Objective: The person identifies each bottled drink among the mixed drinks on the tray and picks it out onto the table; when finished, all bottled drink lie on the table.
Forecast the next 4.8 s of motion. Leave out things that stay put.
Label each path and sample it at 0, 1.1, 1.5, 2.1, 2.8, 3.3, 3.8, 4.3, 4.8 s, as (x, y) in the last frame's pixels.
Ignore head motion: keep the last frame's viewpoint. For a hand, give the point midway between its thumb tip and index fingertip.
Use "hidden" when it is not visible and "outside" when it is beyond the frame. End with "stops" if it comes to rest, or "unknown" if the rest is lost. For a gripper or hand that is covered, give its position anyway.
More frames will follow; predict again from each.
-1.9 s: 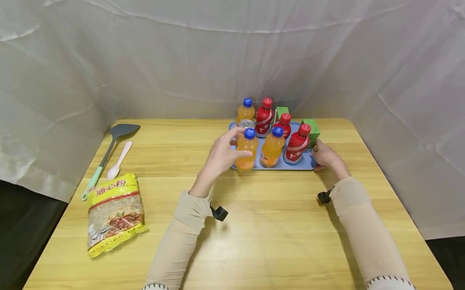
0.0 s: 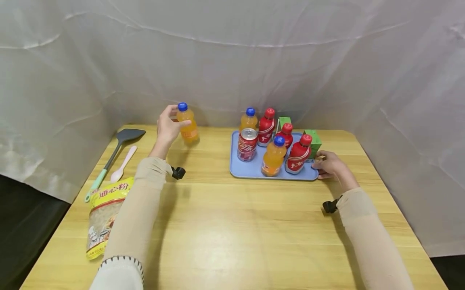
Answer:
orange juice bottle with blue cap: (275, 157) (275, 157) (275, 157) (275, 157) (275, 157) (274, 157) (275, 156) (251, 147) (220, 131)
left hand: (187, 115) (182, 109) (228, 106) (276, 142) (278, 149) (279, 151) (278, 149) (253, 137) (222, 122)

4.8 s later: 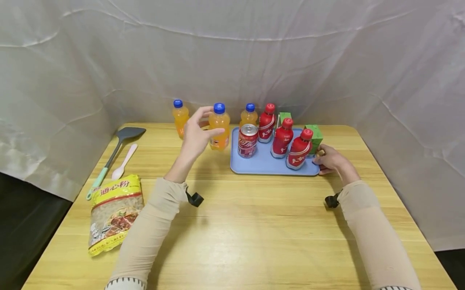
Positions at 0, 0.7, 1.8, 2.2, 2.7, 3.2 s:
orange juice bottle with blue cap: (219, 127) (206, 121) (205, 120) (206, 119) (210, 119) (210, 119)
left hand: (221, 119) (206, 114) (205, 113) (203, 111) (218, 99) (242, 102)

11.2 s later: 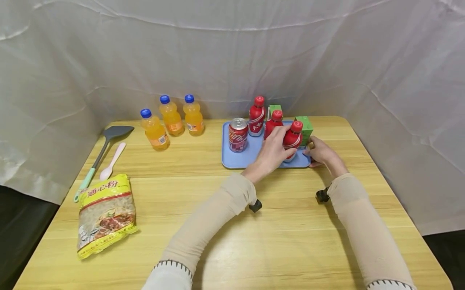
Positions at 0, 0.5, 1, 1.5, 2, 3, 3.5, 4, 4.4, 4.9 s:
red drink bottle with red cap: (292, 141) (292, 143) (296, 141) (276, 134) (240, 125) (184, 118) (180, 123) (178, 127) stops
left hand: (295, 137) (297, 142) (299, 138) (281, 129) (244, 117) (187, 113) (181, 118) (179, 121) (176, 122) (175, 122)

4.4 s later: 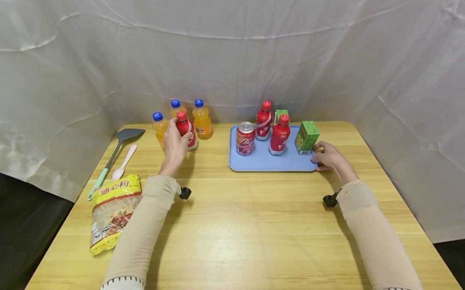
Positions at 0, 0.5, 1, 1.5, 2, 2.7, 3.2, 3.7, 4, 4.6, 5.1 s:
red drink bottle with red cap: (280, 135) (280, 135) (280, 135) (280, 135) (280, 135) (281, 134) (281, 134) (285, 136) (284, 135) (257, 124) (234, 120)
left hand: (186, 125) (185, 125) (211, 105) (266, 111) (282, 125) (283, 130) (283, 130) (288, 132) (288, 131) (259, 120) (236, 114)

